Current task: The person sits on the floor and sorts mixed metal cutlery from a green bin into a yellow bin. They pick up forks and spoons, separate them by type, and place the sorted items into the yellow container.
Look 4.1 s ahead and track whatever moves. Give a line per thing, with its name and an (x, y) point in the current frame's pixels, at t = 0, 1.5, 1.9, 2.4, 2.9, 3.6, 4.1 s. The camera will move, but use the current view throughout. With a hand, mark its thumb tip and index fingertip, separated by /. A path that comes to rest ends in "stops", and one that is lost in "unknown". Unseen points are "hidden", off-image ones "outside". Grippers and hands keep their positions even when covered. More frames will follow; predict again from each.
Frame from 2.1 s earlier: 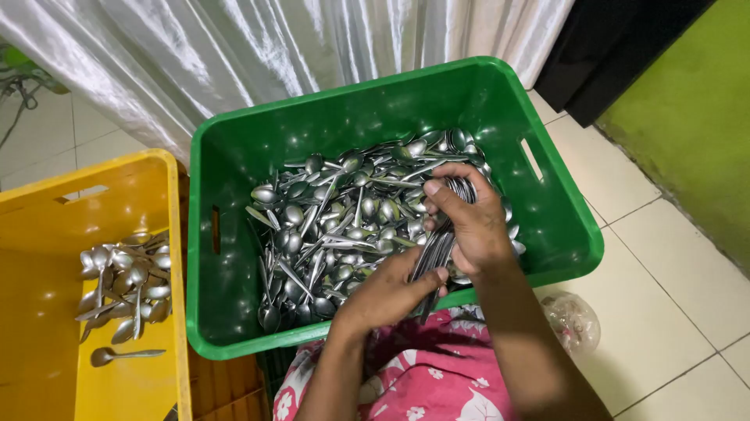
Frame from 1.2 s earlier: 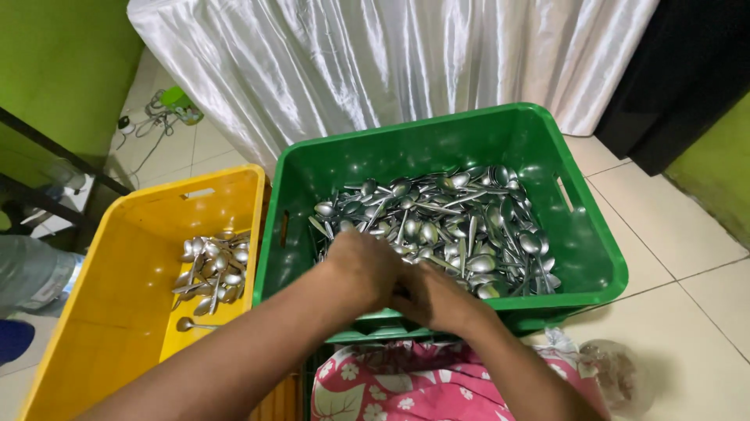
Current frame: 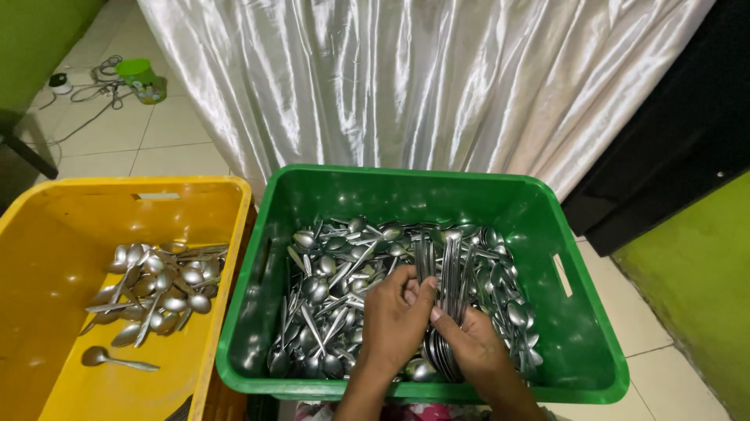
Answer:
bundle of stacked metal spoons: (443, 304) (428, 321) (427, 322) (430, 324) (424, 329) (404, 320) (410, 312)
left hand: (430, 285)/(427, 289) (432, 302)/(429, 323) (435, 304)/(446, 298) (436, 311)/(445, 298) (416, 292)/(417, 264) (390, 278)/(372, 253) (397, 255)/(379, 269)
right hand: (435, 317)/(416, 307) (432, 328)/(411, 345) (435, 330)/(417, 345) (438, 335)/(430, 353) (432, 338)/(422, 353) (408, 345)/(400, 325) (394, 346)/(389, 338)

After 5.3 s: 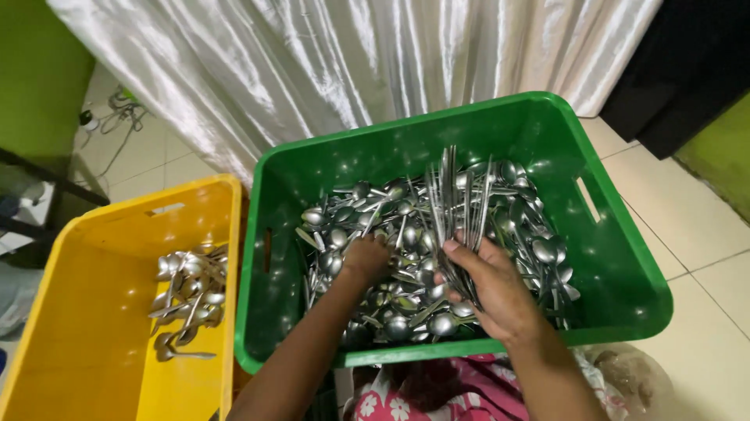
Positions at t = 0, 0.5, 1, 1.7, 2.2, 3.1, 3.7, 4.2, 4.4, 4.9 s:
bundle of stacked metal spoons: (459, 228) (458, 226) (486, 243) (394, 275) (400, 266) (398, 257) (406, 263) (405, 266) (404, 268) (391, 279)
single metal spoon: hidden (381, 270) (393, 208) hidden hidden hidden hidden hidden hidden hidden
left hand: (384, 264)/(382, 254) (358, 267)/(359, 257) (382, 273)/(377, 241) (349, 268)/(360, 218) (383, 192)/(386, 182) (359, 256)/(373, 279) (374, 257)/(396, 276) (376, 253)/(388, 255) (376, 253)/(392, 259) (382, 264)/(381, 302)
right hand: (449, 243)/(448, 245) (448, 269)/(439, 254) (450, 262)/(452, 250) (382, 337)/(382, 309) (383, 319)/(387, 302) (394, 291)/(391, 288) (390, 289)/(383, 291) (395, 286)/(385, 286) (393, 288)/(388, 291) (392, 292)/(380, 305)

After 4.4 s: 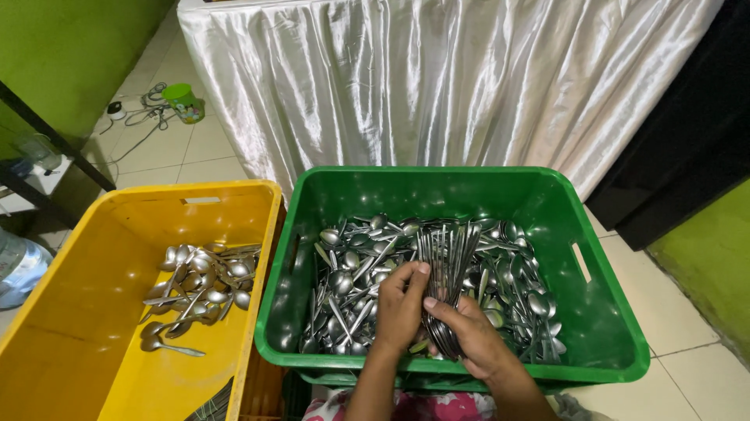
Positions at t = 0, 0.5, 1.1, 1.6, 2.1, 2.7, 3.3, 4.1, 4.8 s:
bundle of stacked metal spoons: (444, 288) (434, 295) (433, 295) (429, 299) stops
left hand: (425, 269)/(435, 278) (431, 279)/(424, 313) (423, 276)/(421, 300) (429, 285)/(422, 303) (428, 282)/(429, 305) (423, 282)/(427, 297) (433, 292)/(430, 298) (434, 298)/(435, 304) (427, 282)/(435, 293)
right hand: (430, 305)/(422, 308) (432, 307)/(416, 318) (439, 296)/(416, 310) (434, 304)/(417, 314) (437, 307)/(421, 323) (447, 294)/(413, 323) (450, 296)/(433, 320) (448, 305)/(412, 342) (437, 312)/(422, 325)

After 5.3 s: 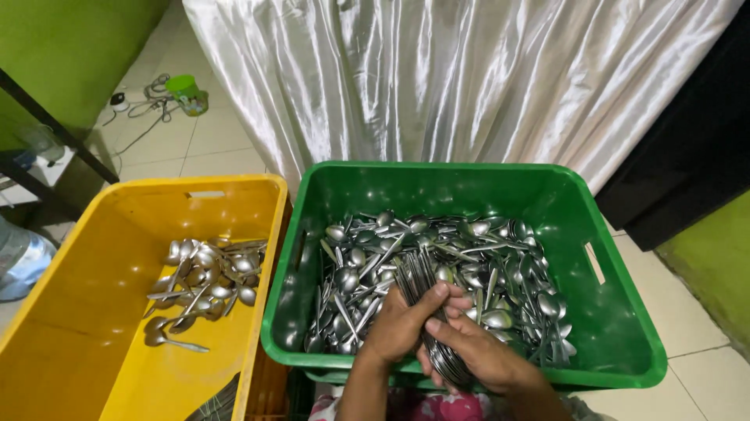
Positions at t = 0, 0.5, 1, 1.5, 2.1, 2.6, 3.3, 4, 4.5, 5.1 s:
bundle of stacked metal spoons: (431, 318) (413, 301) (419, 312) (489, 340) (515, 299) (502, 294) (513, 309) (504, 312) (449, 296) (406, 263)
left hand: (442, 288)/(458, 295) (429, 277)/(434, 294) (433, 290)/(430, 323) (486, 375)/(497, 353) (492, 333)/(490, 315) (471, 308)/(461, 295) (523, 378)/(515, 374) (487, 357)/(477, 358) (441, 345)/(438, 332) (399, 316)/(394, 320)
right hand: (434, 322)/(423, 343) (414, 367)/(415, 358) (456, 358)/(433, 344) (468, 347)/(447, 346) (525, 273)/(506, 288) (519, 264)/(496, 272) (518, 270)/(490, 272) (520, 291)/(521, 248) outside outside

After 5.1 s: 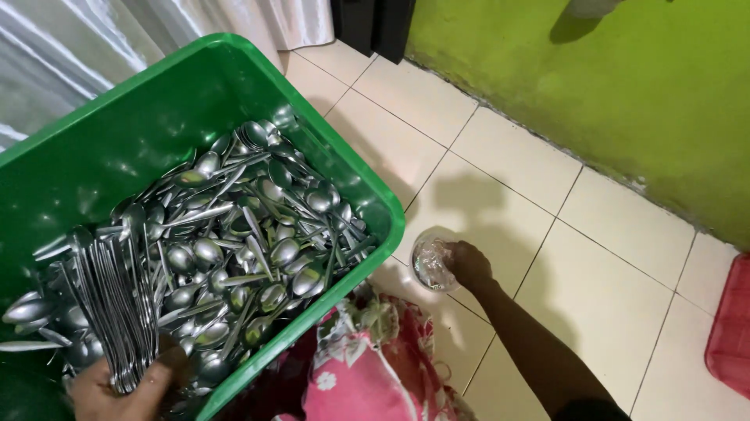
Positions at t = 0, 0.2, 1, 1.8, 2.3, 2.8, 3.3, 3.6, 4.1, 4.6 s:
bundle of stacked metal spoons: (120, 310) (117, 298) (170, 287) (97, 417) outside outside outside outside outside outside
yellow rubber band: hidden hidden (490, 328) outside outside outside outside outside outside outside
left hand: (163, 371)/(155, 384) (157, 360)/(154, 350) (204, 347)/(200, 320) outside outside outside outside outside outside outside
right hand: (449, 260)/(445, 247) (444, 261)/(448, 260) (517, 316)/(529, 316) outside outside outside outside outside outside outside

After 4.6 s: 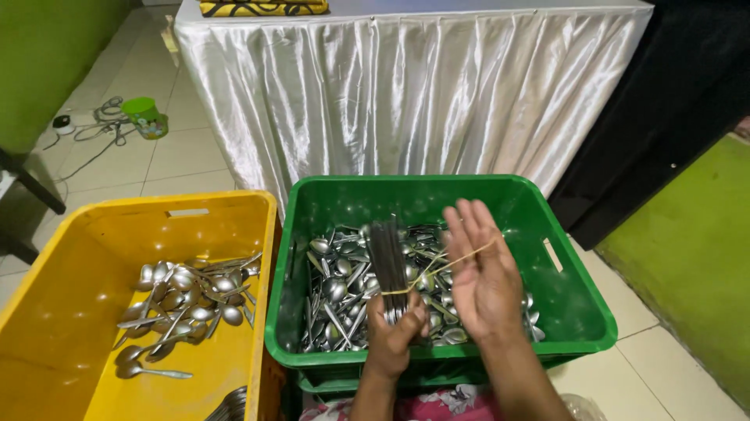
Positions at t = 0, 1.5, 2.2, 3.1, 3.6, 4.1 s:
bundle of stacked metal spoons: (390, 271) (435, 305) (448, 301) (452, 319) (444, 321) (491, 309)
yellow rubber band: (436, 271) (466, 308) (464, 298) (456, 315) (456, 318) hidden
left hand: (420, 313)/(418, 309) (435, 308)/(447, 323) (447, 302)/(463, 315) (453, 332)/(450, 346) (448, 340)/(438, 324) (388, 345)/(391, 333)
right hand: (488, 233)/(476, 205) (540, 321)/(548, 340) (502, 290)/(516, 238) (478, 305)/(464, 287) (483, 311)/(473, 297) (508, 329)/(504, 301)

